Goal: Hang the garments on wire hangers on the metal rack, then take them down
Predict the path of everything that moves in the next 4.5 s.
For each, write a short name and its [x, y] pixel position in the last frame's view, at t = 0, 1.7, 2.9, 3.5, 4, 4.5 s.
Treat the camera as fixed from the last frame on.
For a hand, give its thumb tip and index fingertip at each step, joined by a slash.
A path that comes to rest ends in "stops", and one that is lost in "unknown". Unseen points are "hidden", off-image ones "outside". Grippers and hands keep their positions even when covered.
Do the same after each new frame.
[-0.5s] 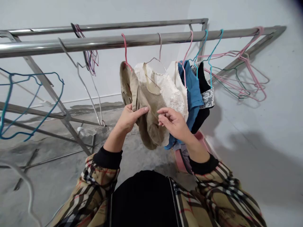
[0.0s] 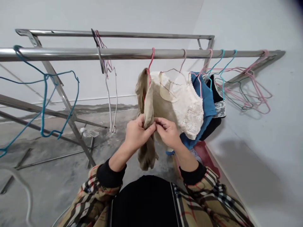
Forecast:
khaki garment: [147, 117] [215, 159] [245, 160] [245, 160] hidden hidden
white lace-sleeved top: [179, 104] [179, 104] [183, 118] [173, 113] [170, 109] [171, 112]
red wire hanger: [149, 79] [148, 92] [151, 87] stops
left hand: [153, 124]/[150, 123] [147, 135]/[140, 131] [202, 102]/[190, 103] [192, 117]/[189, 116] unknown
right hand: [153, 125]/[151, 123] [252, 137]/[251, 138] [219, 129]/[209, 123] [187, 118]/[186, 116] [184, 127]/[181, 120] [183, 125]/[178, 120]

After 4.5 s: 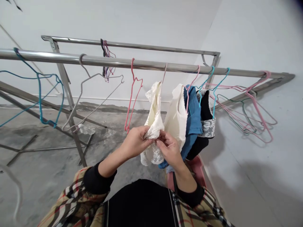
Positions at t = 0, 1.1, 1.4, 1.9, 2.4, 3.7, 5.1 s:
white lace-sleeved top: [153, 123] [148, 118] [152, 117] [155, 116] [146, 112] [148, 127] [156, 125]
pale pink wire hanger: [163, 79] [158, 88] [159, 88] [161, 83] [158, 89] [157, 89] [157, 96]
left hand: [154, 138]/[155, 137] [152, 139]/[158, 136] [158, 141]/[157, 136] [154, 137]/[158, 137] [155, 137]/[154, 136] [149, 130]/[142, 133] [152, 133]/[157, 130]
right hand: [156, 140]/[154, 133] [160, 135]/[161, 144] [161, 135]/[162, 144] [157, 129]/[164, 137] [161, 129]/[160, 138] [153, 131]/[150, 132] [156, 137]/[154, 126]

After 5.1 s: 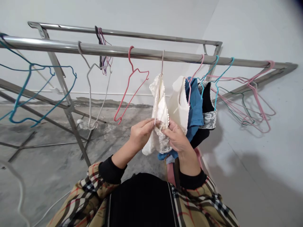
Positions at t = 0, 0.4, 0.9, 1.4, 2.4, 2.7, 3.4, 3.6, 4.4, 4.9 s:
white lace-sleeved top: [160, 117] [157, 114] [157, 116] [182, 133] [236, 172] [224, 170] [202, 165] stops
plain white top: [178, 107] [178, 107] [178, 107] [178, 107] [178, 107] [178, 107] [184, 116] [184, 117] [175, 142] [197, 173]
pale pink wire hanger: [159, 88] [158, 89] [159, 90] [156, 95] [159, 91] stops
pink wire hanger: [191, 83] [191, 83] [191, 83] [191, 83] [191, 83] [191, 83] [191, 83] [191, 92] [190, 94] [190, 94]
left hand: [155, 125]/[160, 123] [154, 124]/[159, 121] [156, 123]/[160, 122] [152, 122]/[155, 120] [157, 128]/[147, 116] [190, 141]/[194, 129] [204, 131]/[185, 129] [194, 137]/[186, 136] [180, 146]/[182, 146] [201, 160]/[201, 154]

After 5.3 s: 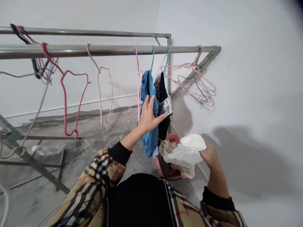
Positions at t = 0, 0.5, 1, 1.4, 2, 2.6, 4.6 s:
plain white top: [187, 153] [182, 158] hidden hidden hidden hidden hidden
blue garment: [149, 113] [151, 113] [147, 110] [143, 113] [140, 109] [143, 115] hidden
turquoise wire hanger: [151, 71] [151, 71] [151, 83] [147, 84] [148, 85] [146, 88] [146, 87]
left hand: [167, 116]/[154, 96] [162, 108]/[155, 109] [155, 117]/[151, 119] [146, 121]/[150, 119] [146, 121]/[151, 120] [143, 123]/[149, 118] [142, 125]/[140, 117]
right hand: [194, 143]/[193, 138] [168, 137]/[164, 131] [149, 124]/[149, 121] [156, 115]/[150, 116] [149, 114]/[151, 122] [152, 114]/[154, 121] unknown

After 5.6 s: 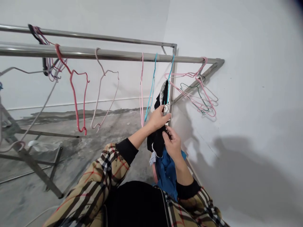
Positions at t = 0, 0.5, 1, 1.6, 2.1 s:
black garment with lace collar: [161, 117] [163, 115] [126, 178] outside hidden
turquoise wire hanger: [169, 85] [179, 74] [127, 163] hidden hidden
left hand: [169, 114]/[167, 108] [164, 127]/[162, 123] outside/[104, 201] unknown
right hand: [164, 132]/[163, 126] [178, 138]/[178, 133] unknown

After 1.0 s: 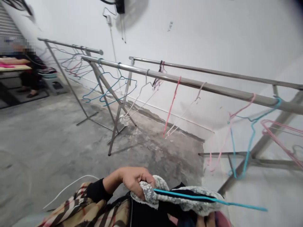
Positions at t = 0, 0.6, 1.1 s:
black garment with lace collar: [178, 201] [120, 185] [51, 157]
turquoise wire hanger: [208, 199] [111, 165] [49, 130]
left hand: [140, 212]/[148, 196] [57, 222]/[63, 205] [21, 168]/[24, 169]

